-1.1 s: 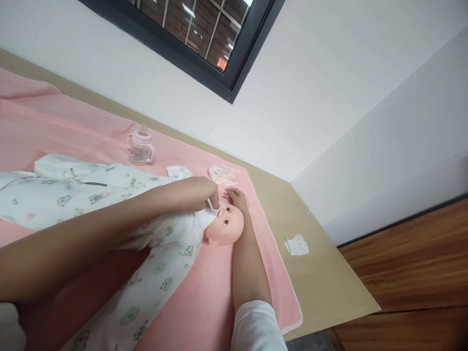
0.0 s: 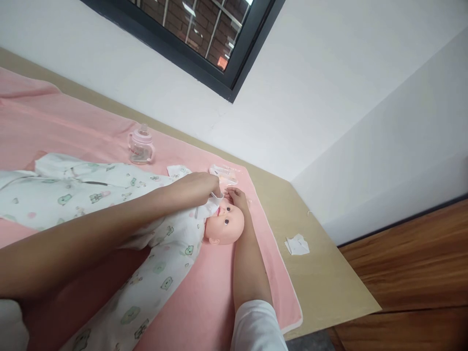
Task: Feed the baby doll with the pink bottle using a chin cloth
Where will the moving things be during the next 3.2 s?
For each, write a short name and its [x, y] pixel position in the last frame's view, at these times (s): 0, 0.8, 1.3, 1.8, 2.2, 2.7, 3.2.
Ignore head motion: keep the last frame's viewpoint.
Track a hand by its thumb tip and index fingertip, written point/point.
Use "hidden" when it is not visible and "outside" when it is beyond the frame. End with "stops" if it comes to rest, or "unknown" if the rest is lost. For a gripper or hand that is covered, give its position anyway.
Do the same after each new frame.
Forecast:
white chin cloth: [211, 206] [213, 211] [213, 211] [204, 185] [196, 161] [210, 168] [226, 177]
right hand: [228, 190]/[228, 189] [228, 190]/[228, 188] [229, 190]/[228, 189] [229, 190]/[228, 188] [234, 179]/[234, 177] [210, 176]/[212, 152] [241, 175]/[240, 175]

